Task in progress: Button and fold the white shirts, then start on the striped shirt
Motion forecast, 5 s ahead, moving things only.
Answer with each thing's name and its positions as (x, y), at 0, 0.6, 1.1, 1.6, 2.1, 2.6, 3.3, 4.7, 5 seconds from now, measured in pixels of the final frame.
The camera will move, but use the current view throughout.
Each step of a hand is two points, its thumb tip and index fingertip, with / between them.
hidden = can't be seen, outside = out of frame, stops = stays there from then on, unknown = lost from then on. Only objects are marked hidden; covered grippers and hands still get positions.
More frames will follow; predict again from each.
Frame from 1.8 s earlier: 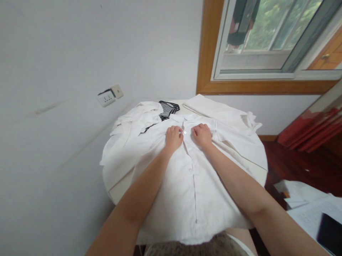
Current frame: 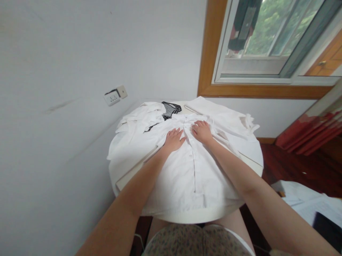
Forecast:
right hand: (193, 130)/(192, 127) (190, 136)/(192, 129) (194, 132)/(192, 132) (192, 136)/(190, 136) (194, 133)/(192, 134) (191, 136)/(190, 136) stops

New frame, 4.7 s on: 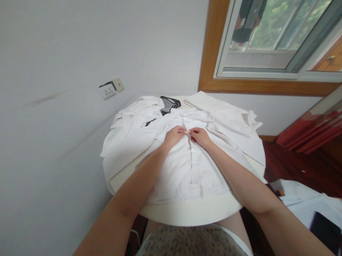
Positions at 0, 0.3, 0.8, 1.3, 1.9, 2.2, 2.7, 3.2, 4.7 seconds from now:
white button-up shirt: (190, 156) (190, 156) (191, 156) (190, 156) (190, 156) (190, 156) (190, 156) (190, 156) (189, 149)
right hand: (189, 133)/(188, 134) (189, 134)/(188, 135) (188, 133)/(187, 135) (188, 134)/(186, 134) (189, 134)/(186, 133) (186, 131)/(188, 135) (187, 131)/(188, 135) (194, 131)/(195, 129) (191, 129)/(191, 129)

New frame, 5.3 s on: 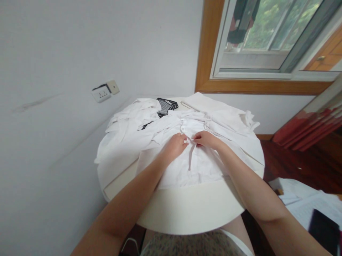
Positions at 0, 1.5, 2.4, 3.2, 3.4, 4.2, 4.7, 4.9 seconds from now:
left hand: (187, 143)/(187, 142) (184, 142)/(186, 144) (184, 140)/(183, 145) (184, 140)/(183, 146) (184, 139)/(183, 146) (183, 141)/(184, 144) (183, 143)/(184, 146) (177, 136)/(178, 138)
right hand: (195, 142)/(194, 144) (189, 143)/(188, 144) (187, 142)/(188, 144) (186, 137)/(187, 141) (186, 137)/(187, 140) (186, 138)/(186, 141) (187, 138)/(187, 143) (193, 133)/(193, 136)

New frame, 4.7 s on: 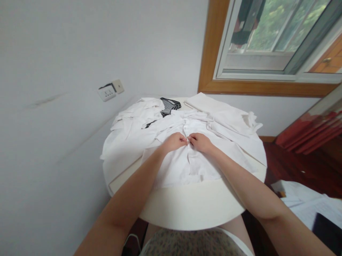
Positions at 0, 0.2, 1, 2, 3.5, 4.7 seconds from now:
white button-up shirt: (189, 150) (189, 150) (190, 160) (193, 171) stops
left hand: (185, 142)/(187, 145) (180, 135)/(180, 137) (184, 152)/(184, 142) (187, 151)/(185, 144) (177, 147)/(172, 139) (181, 133)/(176, 126)
right hand: (189, 137)/(190, 143) (196, 132)/(196, 135) (196, 154)/(195, 143) (197, 146)/(197, 141) (204, 145)/(205, 136) (197, 132)/(203, 126)

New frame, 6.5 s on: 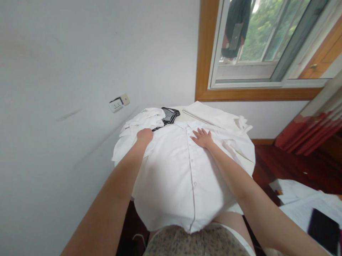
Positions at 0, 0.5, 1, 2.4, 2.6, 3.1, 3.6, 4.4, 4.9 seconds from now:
left hand: (152, 133)/(149, 133) (155, 136)/(147, 137) (155, 127)/(150, 123) (184, 136)/(178, 137) (188, 135)/(183, 141) (178, 156)/(169, 156) (173, 137)/(179, 136) (162, 131)/(163, 128) (159, 129)/(161, 130)

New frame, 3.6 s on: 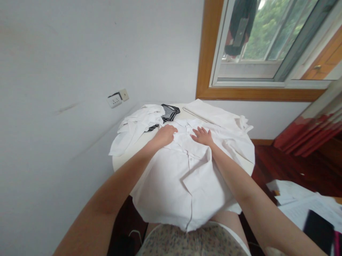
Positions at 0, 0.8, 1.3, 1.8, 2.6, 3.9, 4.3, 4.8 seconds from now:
left hand: (172, 135)/(178, 134) (160, 129)/(161, 125) (158, 127)/(160, 127) (158, 127)/(157, 123) (158, 120)/(160, 122) (152, 145)/(154, 143) (147, 149)/(152, 146) (158, 136)/(160, 137)
right hand: (191, 135)/(193, 130) (188, 134)/(185, 132) (189, 142)/(187, 140) (198, 130)/(196, 132) (196, 132)/(194, 135) (194, 136)/(196, 140) (192, 135)/(193, 136) (192, 134)/(196, 139)

